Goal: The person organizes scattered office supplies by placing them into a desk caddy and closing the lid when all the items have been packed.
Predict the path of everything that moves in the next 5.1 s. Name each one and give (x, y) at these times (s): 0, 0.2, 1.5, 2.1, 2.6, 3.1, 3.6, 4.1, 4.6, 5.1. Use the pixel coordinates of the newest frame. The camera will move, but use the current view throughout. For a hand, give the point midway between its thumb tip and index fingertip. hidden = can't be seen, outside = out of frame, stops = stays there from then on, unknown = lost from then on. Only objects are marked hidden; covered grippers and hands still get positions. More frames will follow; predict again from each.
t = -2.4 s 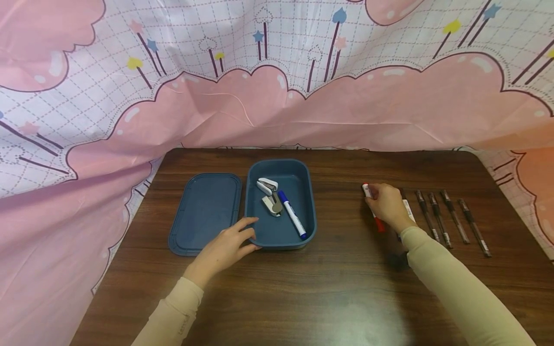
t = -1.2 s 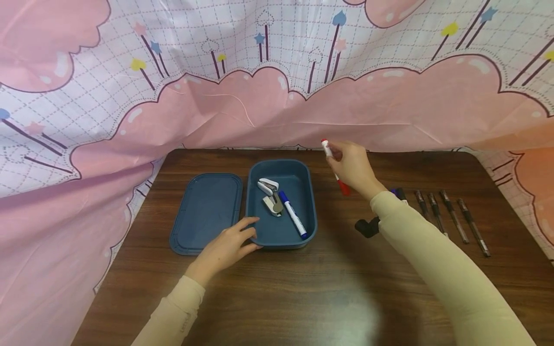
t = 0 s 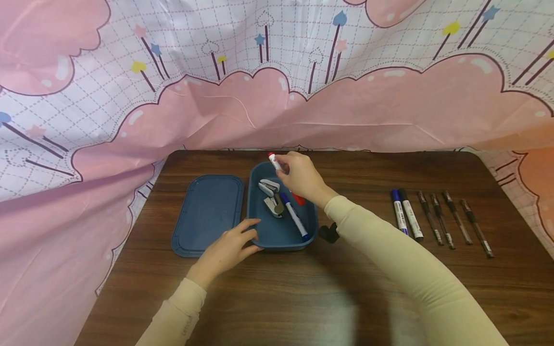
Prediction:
white marker with red cap: (287, 179) (287, 186) (291, 213) (290, 213) (298, 215) stops
right hand: (280, 166) (279, 173) (284, 199) (282, 199) (282, 197) (283, 195) (290, 187) (308, 160) (342, 147) (372, 142)

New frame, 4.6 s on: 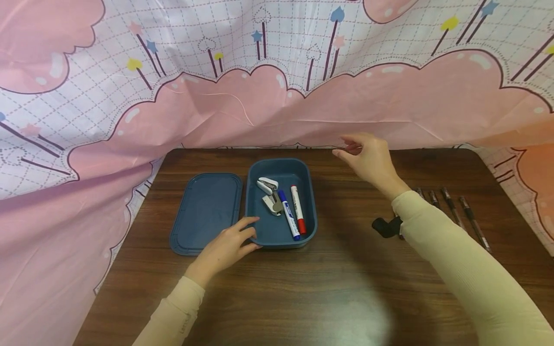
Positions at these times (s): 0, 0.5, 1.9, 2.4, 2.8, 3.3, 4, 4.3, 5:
white marker with blue cap: (398, 212) (398, 212) (398, 212) (397, 212) (391, 212) (392, 211) (385, 187) (363, 168) (306, 165)
right hand: (340, 145) (371, 139) (396, 196) (396, 203) (392, 206) (392, 205) (387, 179) (365, 162) (306, 159)

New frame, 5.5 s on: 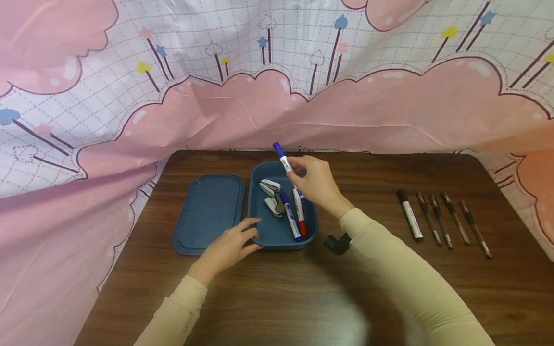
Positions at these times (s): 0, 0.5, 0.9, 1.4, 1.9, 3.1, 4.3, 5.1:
white marker with blue cap: (288, 170) (282, 190) (279, 201) (279, 205) (278, 212) (271, 222) stops
right hand: (290, 166) (283, 184) (282, 198) (281, 202) (280, 202) (286, 186) (359, 147) (404, 176)

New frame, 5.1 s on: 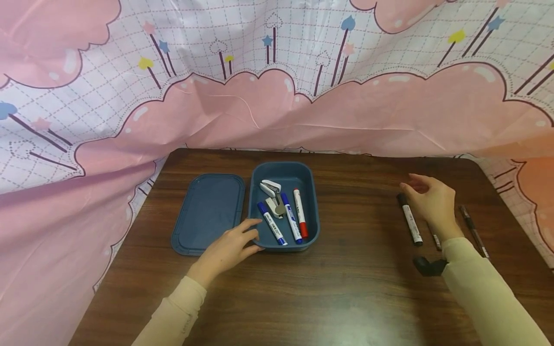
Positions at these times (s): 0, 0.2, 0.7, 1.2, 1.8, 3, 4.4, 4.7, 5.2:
white marker with black cap: (410, 219) (410, 219) (410, 219) (409, 218) (406, 210) (340, 165) (292, 198) (289, 203) (289, 210)
right hand: (407, 180) (408, 187) (408, 202) (406, 206) (404, 196) (337, 154) (288, 186) (286, 194) (285, 198)

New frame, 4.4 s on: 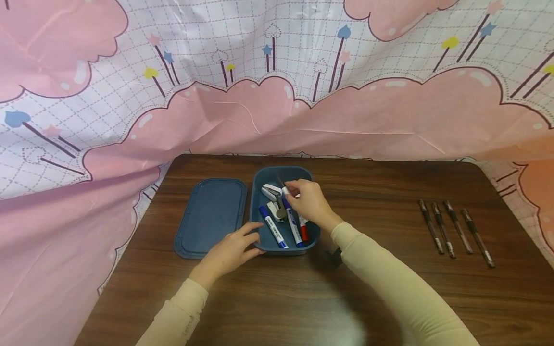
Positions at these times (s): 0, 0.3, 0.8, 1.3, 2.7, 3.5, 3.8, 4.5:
white marker with black cap: (292, 201) (289, 206) (289, 213) (289, 214) (296, 218) stops
right hand: (289, 189) (287, 197) (286, 202) (283, 202) (319, 170) (375, 132) (409, 125) (430, 169)

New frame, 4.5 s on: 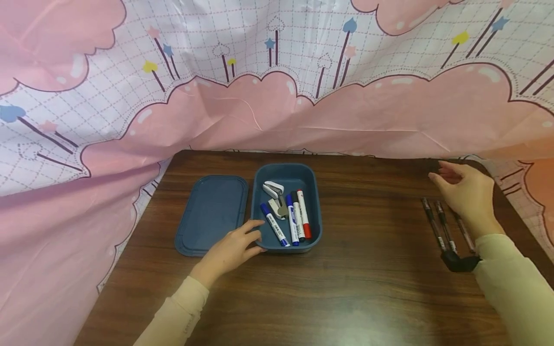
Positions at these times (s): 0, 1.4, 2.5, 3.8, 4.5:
clear pen with black grip: (434, 225) (434, 226) (434, 225) (373, 173) (312, 182)
right hand: (435, 168) (431, 210) (429, 212) (369, 160) (307, 171)

